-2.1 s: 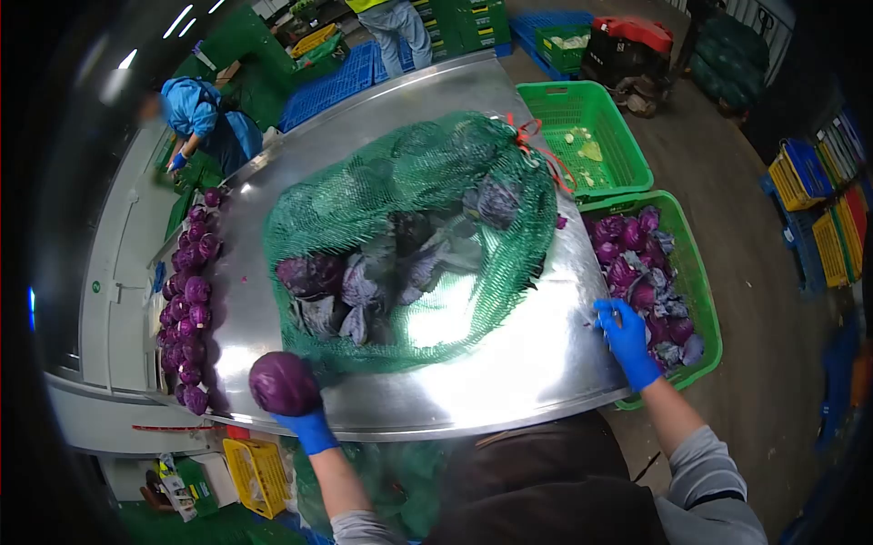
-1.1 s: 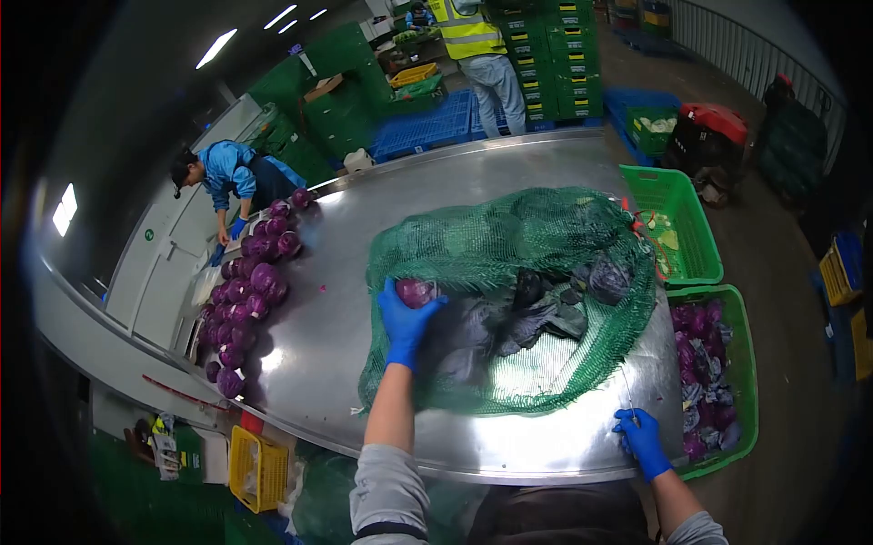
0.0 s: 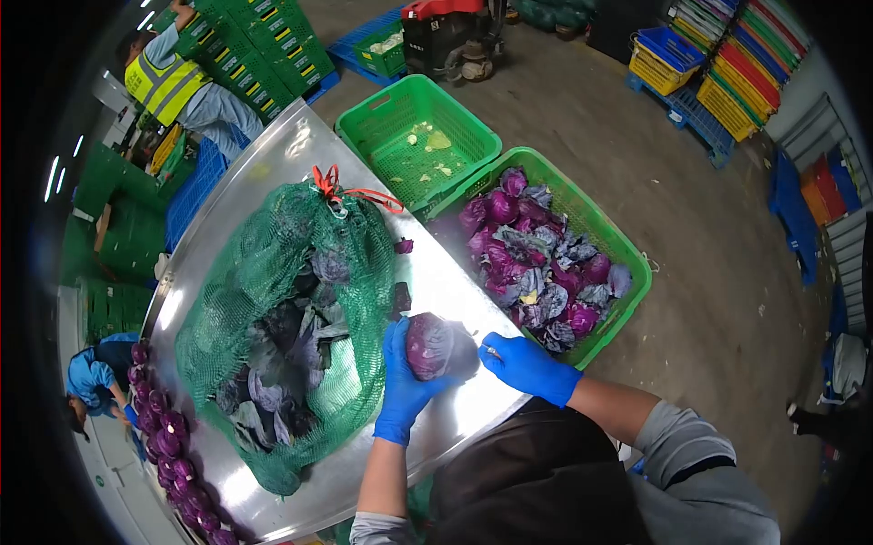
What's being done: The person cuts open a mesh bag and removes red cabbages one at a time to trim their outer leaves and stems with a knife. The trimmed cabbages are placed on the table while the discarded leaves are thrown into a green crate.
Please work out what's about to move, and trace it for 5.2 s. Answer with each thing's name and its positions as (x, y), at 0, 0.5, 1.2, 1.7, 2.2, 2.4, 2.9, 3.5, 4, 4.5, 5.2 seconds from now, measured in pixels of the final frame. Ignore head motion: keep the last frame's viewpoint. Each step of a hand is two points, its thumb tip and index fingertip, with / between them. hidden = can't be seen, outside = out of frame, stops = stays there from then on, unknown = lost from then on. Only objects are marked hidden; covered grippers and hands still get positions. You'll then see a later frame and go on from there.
red cabbage: (434, 346) (438, 342) (443, 367) (458, 361) (455, 362) (458, 352) (455, 341) (461, 344) (458, 346) (449, 329) (465, 342)
small knife: (484, 347) (472, 333) (549, 276) hidden hidden hidden (456, 335) (448, 295) (450, 308) (444, 330) (451, 284)
left hand: (458, 379)/(405, 322) (462, 372)/(410, 313) (465, 389)/(414, 346) (484, 385)/(434, 346) (463, 394)/(413, 339) (485, 378)/(417, 337) (479, 363)/(422, 318) (480, 371)/(425, 327) (473, 378)/(409, 331) (477, 343)/(446, 312) (491, 360)/(440, 328)
right hand: (483, 356)/(487, 349) (475, 344)/(478, 333) (530, 297)/(531, 288) (467, 329)/(463, 310) (474, 349)/(471, 314) (476, 337)/(474, 321) (481, 343)/(488, 296) (464, 308)/(476, 302) (470, 337)/(467, 304) (464, 340)/(456, 298) (466, 301)/(470, 289)

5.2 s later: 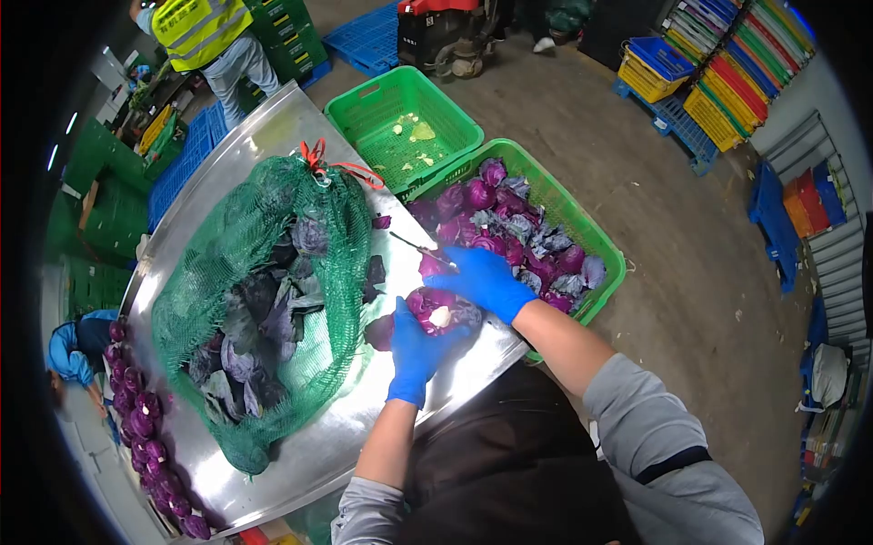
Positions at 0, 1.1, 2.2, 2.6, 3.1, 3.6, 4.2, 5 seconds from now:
red cabbage: (436, 315) (431, 319) (433, 336) (428, 326) (437, 344) (438, 350) (407, 358) (408, 337)
small knife: (424, 251) hidden hidden (411, 291) (462, 277) (442, 295) (423, 312) (428, 312)
left hand: (461, 330)/(412, 298) (445, 340)/(393, 306) (445, 370)/(408, 303) (454, 348)/(399, 301) (463, 372)/(399, 323) (467, 378)/(393, 323) (418, 374)/(379, 333) (420, 355)/(368, 324)
right hand: (438, 266)/(442, 258) (443, 309)/(455, 265) (456, 296)/(452, 278) (432, 327)/(420, 293) (451, 307)/(448, 283) (445, 318)/(442, 282) (445, 319)/(446, 308) (420, 332)/(415, 308)

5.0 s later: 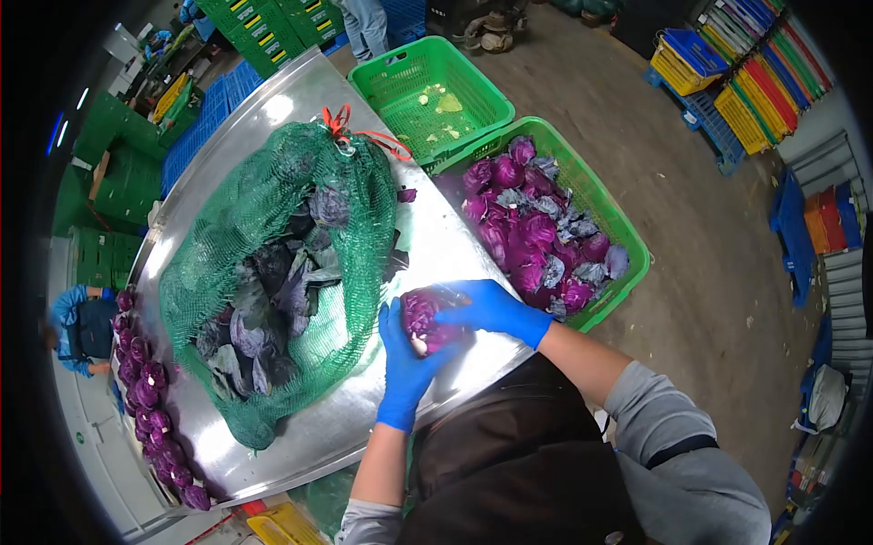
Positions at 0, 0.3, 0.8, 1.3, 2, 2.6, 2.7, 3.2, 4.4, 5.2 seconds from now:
red cabbage: (430, 320) (415, 319) (424, 314) (445, 323) (414, 345) (425, 340) (430, 339) (430, 339) (434, 297) (434, 310)
small knife: (453, 296) (455, 297) (450, 256) (417, 261) (405, 311) (425, 325) (438, 324) (492, 326) (479, 288) hidden
left hand: (441, 340)/(388, 304) (444, 336)/(384, 301) (441, 334)/(392, 298) (463, 351)/(410, 301) (428, 353)/(386, 317) (435, 335)/(400, 311) (441, 339)/(400, 310) (432, 355)/(389, 316) (462, 315)/(401, 282) (471, 324)/(393, 293)
right hand: (444, 316)/(438, 290) (448, 310)/(444, 298) (463, 287)/(466, 268) (448, 274)/(440, 256) (438, 324)/(433, 298) (451, 355)/(449, 312) (460, 354)/(454, 315) (491, 332)/(477, 318) (468, 311)/(459, 281) (475, 324)/(481, 279)

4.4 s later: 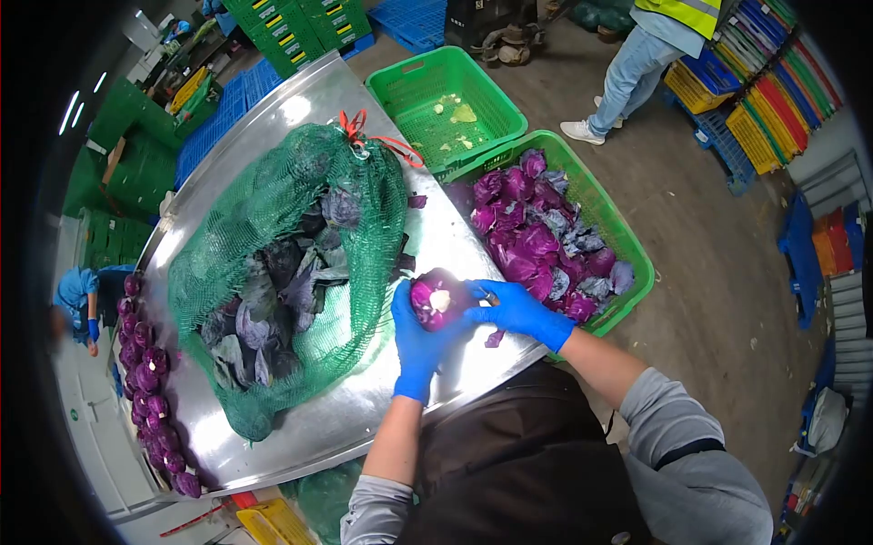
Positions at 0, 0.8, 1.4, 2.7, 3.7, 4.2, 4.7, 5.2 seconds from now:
red cabbage: (438, 301) (439, 316) (442, 318) (412, 356) (397, 368) (405, 364) (310, 428) (217, 449)
small knife: (483, 294) hidden hidden (415, 322) (420, 333) (482, 263) (488, 282) (466, 312)
left hand: (464, 319)/(407, 284) (473, 329)/(398, 294) (470, 336)/(403, 304) (437, 368)/(391, 341) (377, 360)/(386, 338) (428, 360)/(433, 333) (314, 421)/(322, 400) (211, 467)/(214, 445)
right hand: (471, 316)/(463, 287) (476, 330)/(484, 286) (465, 279)/(464, 279) (440, 343)/(436, 297) (426, 363)/(409, 328) (453, 282)/(453, 248) (471, 253)/(466, 256) (453, 287)/(447, 290)

